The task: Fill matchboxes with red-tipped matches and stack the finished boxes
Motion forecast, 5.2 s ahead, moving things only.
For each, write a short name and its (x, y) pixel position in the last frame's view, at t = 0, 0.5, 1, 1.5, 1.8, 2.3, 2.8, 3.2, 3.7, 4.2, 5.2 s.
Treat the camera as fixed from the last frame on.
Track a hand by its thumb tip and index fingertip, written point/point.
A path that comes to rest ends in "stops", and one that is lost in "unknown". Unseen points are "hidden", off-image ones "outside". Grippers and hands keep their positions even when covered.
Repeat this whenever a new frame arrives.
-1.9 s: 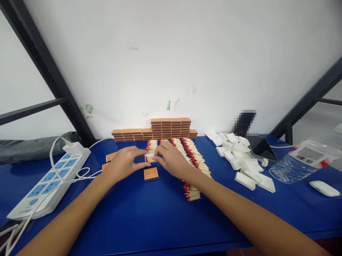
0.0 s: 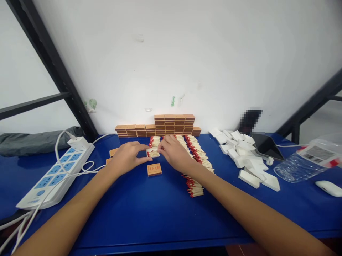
white matchbox tray: (153, 153) (147, 148) (147, 147) (147, 147) (148, 149) (154, 153) (154, 154) (156, 157) (156, 157) (156, 155) (148, 147)
left hand: (150, 158)/(148, 149) (146, 153)/(143, 146) (145, 152)/(142, 145) (144, 152)/(142, 145) (147, 155)/(144, 147) (153, 159)/(151, 150) (154, 160)/(152, 151) (156, 162)/(154, 154) (157, 162)/(155, 154) (156, 160)/(153, 152) (147, 152)/(144, 145)
right hand: (158, 148)/(159, 151) (159, 151)/(158, 153) (158, 152)/(156, 154) (158, 153)/(159, 156) (160, 150)/(162, 153) (158, 151)/(159, 154) (157, 155)/(158, 158) (159, 154)/(159, 158) stops

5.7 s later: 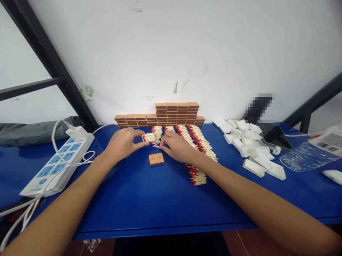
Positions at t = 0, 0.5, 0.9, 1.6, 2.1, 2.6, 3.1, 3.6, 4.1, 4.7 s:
white matchbox tray: (149, 137) (150, 139) (155, 143) (151, 137) (151, 139) (156, 146) (148, 138) stops
left hand: (148, 143)/(145, 136) (148, 144)/(146, 136) (153, 148)/(151, 140) (149, 143)/(146, 135) (150, 145)/(147, 137) (154, 150)/(152, 142) (147, 143)/(144, 136) stops

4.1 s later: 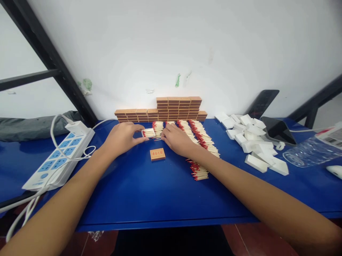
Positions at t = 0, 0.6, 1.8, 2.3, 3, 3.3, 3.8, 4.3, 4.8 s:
white matchbox tray: (149, 133) (149, 133) (149, 133) (156, 139) (150, 133) (150, 133) (149, 133) (149, 133) (158, 140)
left hand: (147, 138)/(145, 131) (147, 138)/(144, 131) (147, 139)/(145, 131) (155, 144)/(153, 135) (149, 138)/(145, 132) (148, 138)/(145, 132) (148, 138)/(145, 131) (148, 138)/(145, 132) (156, 145)/(154, 136)

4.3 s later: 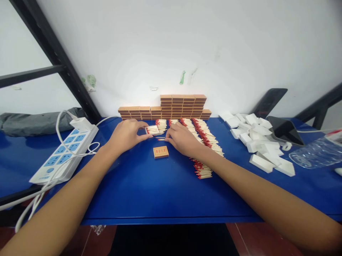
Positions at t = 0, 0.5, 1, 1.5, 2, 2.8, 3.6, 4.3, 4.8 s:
white matchbox tray: (152, 130) (161, 137) (152, 128) (152, 128) (152, 129) (157, 131) (152, 129) (153, 132) (159, 135)
left hand: (151, 135)/(148, 129) (160, 143)/(157, 134) (151, 134)/(147, 128) (151, 133)/(147, 128) (151, 134)/(147, 129) (155, 137)/(152, 130) (151, 134)/(147, 128) (152, 137)/(149, 131) (158, 140)/(155, 132)
right hand: (165, 138)/(167, 140) (164, 133)/(165, 136) (163, 137)/(165, 139) (162, 136)/(158, 135) (163, 136)/(164, 140) (166, 130)/(165, 134) (165, 137)/(167, 140) (166, 136)/(168, 140) (165, 132)/(167, 136)

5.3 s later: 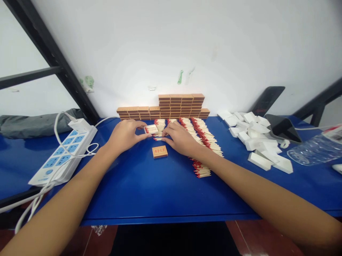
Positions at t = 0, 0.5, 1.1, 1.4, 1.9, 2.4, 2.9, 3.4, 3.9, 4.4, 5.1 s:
white matchbox tray: (151, 129) (151, 130) (155, 131) (150, 128) (155, 133) (157, 135) (158, 136) (155, 133) (154, 131) (157, 131) hidden
orange matchbox sleeve: (160, 151) (160, 151) (160, 151) (160, 151) (160, 151) (160, 151) (160, 151) (160, 151) (165, 138) (170, 132) (162, 138)
left hand: (151, 135)/(147, 129) (151, 135)/(148, 129) (154, 137)/(151, 130) (150, 133)/(146, 128) (153, 138)/(151, 131) (156, 141)/(153, 132) (158, 143)/(155, 134) (156, 139)/(153, 132) (155, 137)/(152, 131) (156, 137)/(154, 127) (164, 148)/(160, 133)
right hand: (163, 137)/(163, 139) (165, 136)/(166, 140) (165, 131)/(165, 134) (162, 138)/(162, 140) (164, 132)/(165, 135) (163, 134)/(164, 137) (163, 135)/(165, 138) (161, 142)/(163, 141) (165, 146)/(164, 137) (169, 139)/(171, 131) (163, 146)/(161, 134)

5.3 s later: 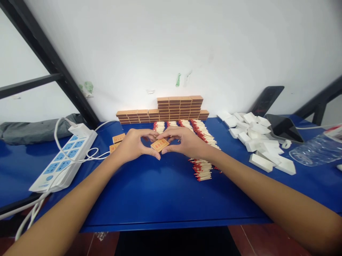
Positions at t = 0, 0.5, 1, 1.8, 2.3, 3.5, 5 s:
orange matchbox sleeve: (160, 144) (118, 129) (118, 134) hidden hidden hidden hidden
stack of orange matchboxes: (163, 105) (163, 105) (163, 105) (163, 105) (164, 102) (159, 97) (138, 136)
stack of orange matchboxes: (174, 103) (174, 103) (174, 103) (174, 103) (174, 103) (174, 100) (169, 99)
left hand: (165, 158)/(161, 138) (119, 132)/(114, 129) (126, 133)/(120, 128) (157, 113)/(155, 102) (165, 110)/(166, 92) (157, 107)/(162, 89) (142, 146)/(137, 119)
right hand: (160, 153)/(157, 141) (167, 138)/(163, 135) (173, 130)/(172, 133) (185, 117)/(185, 119) (186, 117)/(185, 119) (174, 109)/(168, 95) (170, 104)/(165, 96)

